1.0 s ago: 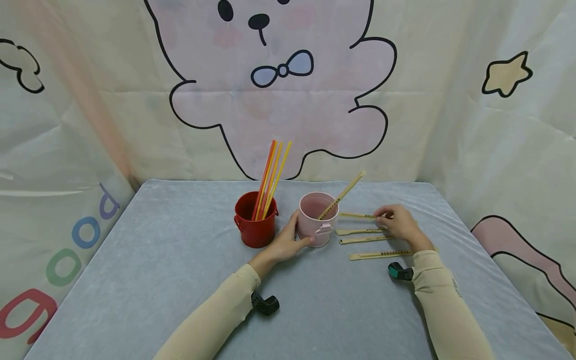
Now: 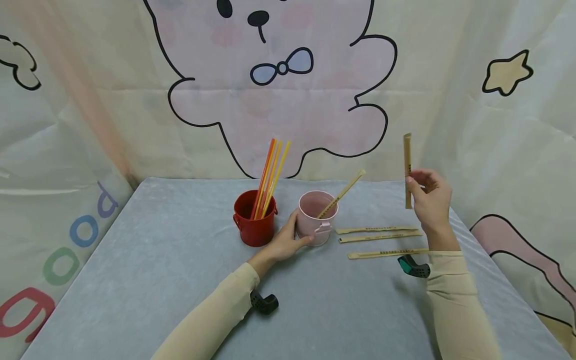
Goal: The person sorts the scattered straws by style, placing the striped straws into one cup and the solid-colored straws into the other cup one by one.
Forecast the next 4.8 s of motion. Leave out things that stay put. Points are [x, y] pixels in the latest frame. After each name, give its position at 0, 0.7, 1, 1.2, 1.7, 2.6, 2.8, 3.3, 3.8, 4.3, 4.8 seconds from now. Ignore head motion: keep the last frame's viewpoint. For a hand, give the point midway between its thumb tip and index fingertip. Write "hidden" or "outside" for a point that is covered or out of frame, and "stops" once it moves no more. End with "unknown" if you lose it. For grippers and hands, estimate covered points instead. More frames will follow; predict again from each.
brown paper-wrapped straw: [408, 172] [422, 165] [386, 175] [366, 183] [352, 187] [339, 192] stops
brown paper-wrapped straw: [377, 229] [377, 229] [377, 229] [377, 229] [377, 229] [377, 229] [377, 229] [373, 231] [374, 231] [376, 224] [378, 206]
right hand: [411, 176] [414, 170] [382, 179] [364, 186] [352, 197] [365, 205] [370, 215] [372, 233] [372, 233] [377, 224] [382, 206]

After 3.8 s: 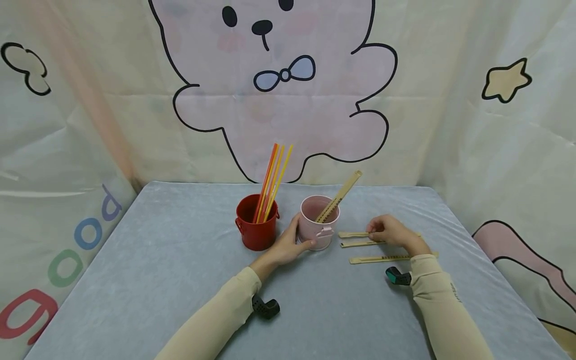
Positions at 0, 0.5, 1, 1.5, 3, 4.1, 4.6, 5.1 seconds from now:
brown paper-wrapped straw: [374, 234] [377, 226] [379, 208] [395, 193] [377, 186] [353, 196] [348, 200] [348, 199]
right hand: [373, 237] [378, 228] [383, 210] [404, 188] [387, 185] [356, 200] [350, 205] [359, 204]

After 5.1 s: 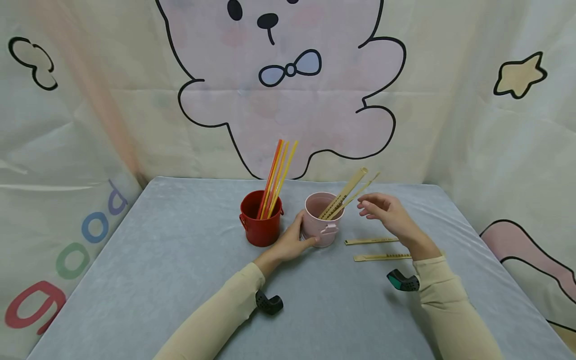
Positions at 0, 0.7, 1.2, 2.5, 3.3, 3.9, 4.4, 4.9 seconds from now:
brown paper-wrapped straw: [386, 240] [386, 240] [387, 238] [390, 234] [388, 229] [383, 211] [411, 186] [404, 192]
right hand: [365, 202] [394, 224] [391, 240] [392, 237] [391, 233] [390, 218] [407, 196] [398, 196]

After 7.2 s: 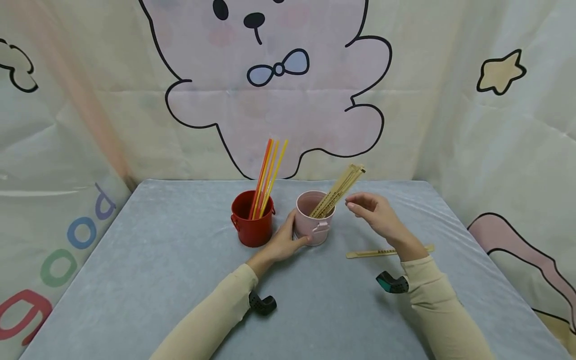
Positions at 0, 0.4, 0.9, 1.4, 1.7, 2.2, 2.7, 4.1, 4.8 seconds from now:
brown paper-wrapped straw: [391, 252] [391, 252] [391, 252] [382, 251] [382, 253] [385, 246] [386, 225] [412, 197] [402, 186]
right hand: [351, 204] [366, 219] [378, 240] [384, 251] [386, 254] [387, 247] [386, 223] [417, 192] [416, 180]

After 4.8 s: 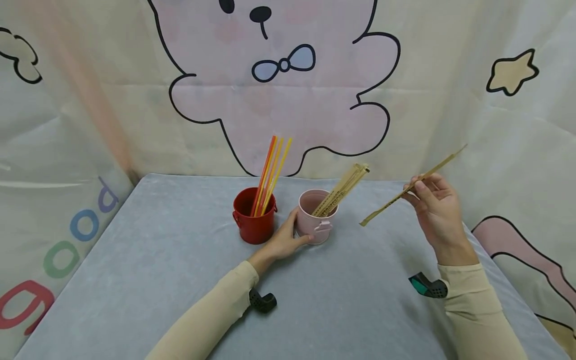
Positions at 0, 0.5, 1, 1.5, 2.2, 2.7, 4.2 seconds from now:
brown paper-wrapped straw: [414, 185] [407, 172] [397, 171] [378, 178] [354, 185] [344, 191] hidden
left hand: [313, 220] [313, 221] [314, 220] [313, 221] [313, 220] [313, 221] [306, 204]
right hand: [423, 180] [413, 171] [401, 169] [385, 174] [356, 189] [347, 197] [362, 189]

